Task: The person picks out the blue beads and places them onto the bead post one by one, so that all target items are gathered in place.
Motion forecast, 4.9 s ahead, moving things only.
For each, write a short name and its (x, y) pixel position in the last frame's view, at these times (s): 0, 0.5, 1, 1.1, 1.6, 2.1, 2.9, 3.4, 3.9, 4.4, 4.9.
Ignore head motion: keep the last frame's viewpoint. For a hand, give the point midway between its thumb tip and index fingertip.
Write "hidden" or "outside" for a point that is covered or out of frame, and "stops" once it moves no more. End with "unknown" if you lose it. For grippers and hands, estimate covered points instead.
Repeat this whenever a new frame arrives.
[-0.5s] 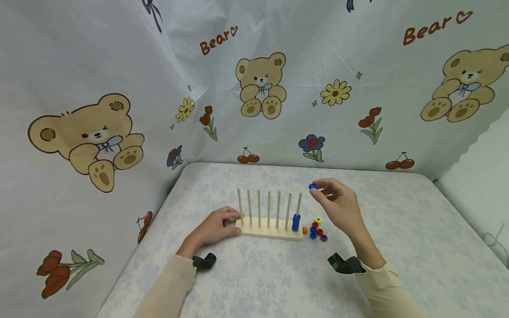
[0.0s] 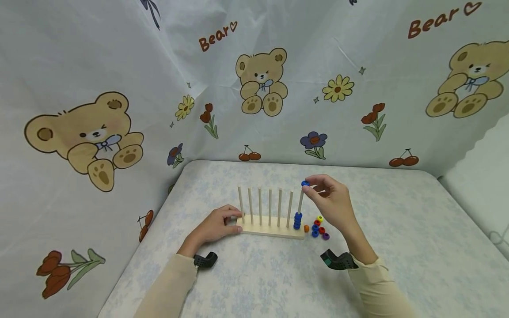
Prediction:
blue bead: (305, 184) (303, 187) (302, 191) (302, 191) (299, 212) stops
blue bead: (315, 234) (315, 234) (315, 234) (315, 234) (315, 234) (315, 234) (315, 233) (316, 233) (318, 221) (313, 204) (307, 188)
right hand: (308, 185) (306, 190) (304, 193) (305, 194) (318, 199) (318, 228) (318, 237) (318, 236) (321, 223) (316, 206) (310, 190)

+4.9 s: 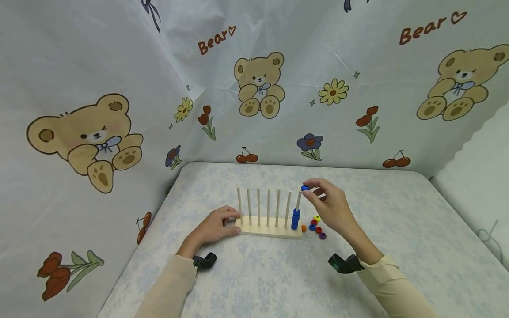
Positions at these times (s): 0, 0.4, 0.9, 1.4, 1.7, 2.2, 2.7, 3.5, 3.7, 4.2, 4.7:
blue bead: (305, 188) (303, 188) (300, 191) (297, 208) stops
blue bead: (313, 228) (313, 228) (313, 228) (313, 228) (313, 228) (313, 228) (312, 225) (312, 225) (314, 223) (318, 205) (317, 184)
right hand: (308, 189) (305, 190) (302, 193) (305, 197) (315, 205) (317, 218) (315, 227) (314, 228) (315, 225) (320, 205) (318, 186)

